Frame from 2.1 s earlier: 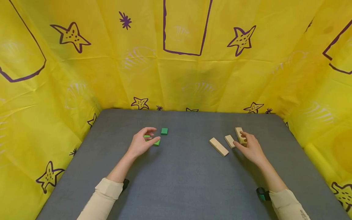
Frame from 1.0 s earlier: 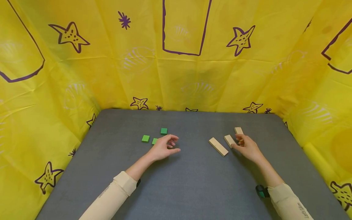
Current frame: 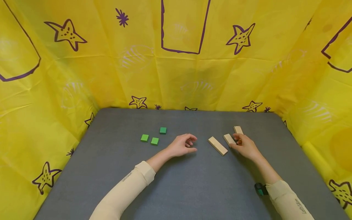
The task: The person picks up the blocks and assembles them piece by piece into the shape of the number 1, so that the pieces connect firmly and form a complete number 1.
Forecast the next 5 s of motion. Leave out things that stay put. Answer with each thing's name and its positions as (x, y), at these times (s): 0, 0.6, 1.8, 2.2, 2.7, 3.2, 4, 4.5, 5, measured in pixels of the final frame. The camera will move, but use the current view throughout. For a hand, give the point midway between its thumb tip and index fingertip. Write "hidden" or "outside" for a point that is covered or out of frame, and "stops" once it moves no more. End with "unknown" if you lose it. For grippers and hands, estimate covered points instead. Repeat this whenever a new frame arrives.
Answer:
light wooden rectangular block: (218, 145) (218, 145) (219, 145) (218, 146) (218, 146) (218, 146) (214, 146) (209, 146) (204, 148)
left hand: (195, 146) (202, 144) (211, 140) (211, 141) (210, 142) (209, 144) (205, 145) (200, 146) (194, 149)

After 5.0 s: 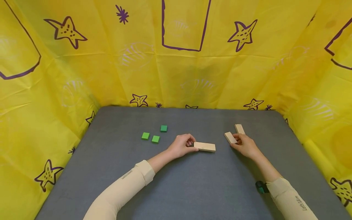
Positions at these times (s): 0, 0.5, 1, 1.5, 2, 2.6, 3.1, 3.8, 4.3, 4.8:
light wooden rectangular block: (205, 147) (199, 151) (196, 158) (195, 168) (194, 176) (193, 185) (193, 187) hidden hidden (193, 188)
left hand: (195, 148) (190, 153) (186, 160) (184, 170) (183, 178) (182, 187) (182, 190) unknown

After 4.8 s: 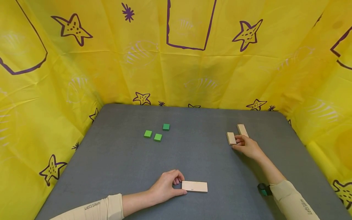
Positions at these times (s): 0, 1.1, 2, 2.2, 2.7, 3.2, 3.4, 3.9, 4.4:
light wooden rectangular block: (232, 139) (232, 139) (231, 139) (232, 139) (226, 141) (216, 143) (213, 147) (205, 154) (198, 161)
right hand: (233, 143) (231, 139) (231, 139) (231, 140) (225, 142) (216, 146) (212, 149) (203, 157) (197, 164)

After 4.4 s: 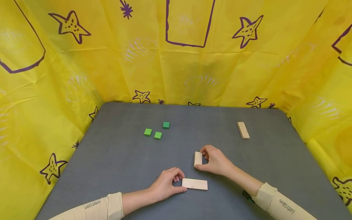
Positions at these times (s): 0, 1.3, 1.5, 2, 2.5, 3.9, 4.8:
light wooden rectangular block: (198, 159) (195, 170) stops
right hand: (196, 162) (193, 172) (193, 172) (193, 172) (193, 172) (210, 149) (229, 134)

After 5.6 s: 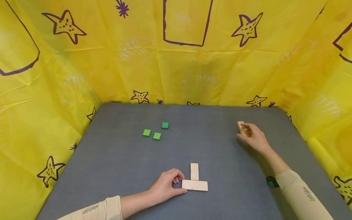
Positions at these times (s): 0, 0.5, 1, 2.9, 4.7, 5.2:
light wooden rectangular block: (243, 129) (243, 129) (243, 129) (241, 129) (239, 129) (234, 131)

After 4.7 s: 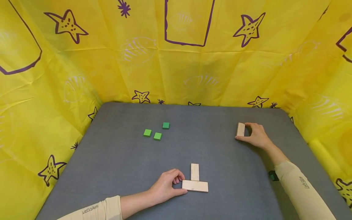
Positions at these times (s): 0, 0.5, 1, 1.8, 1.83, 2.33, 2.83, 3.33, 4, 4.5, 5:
light wooden rectangular block: (240, 130) (235, 132) (225, 134) (212, 139) (211, 139) (204, 143) (200, 148) (197, 151) stops
right hand: (241, 132) (235, 133) (226, 135) (210, 141) (210, 141) (203, 145) (198, 150) (195, 153) stops

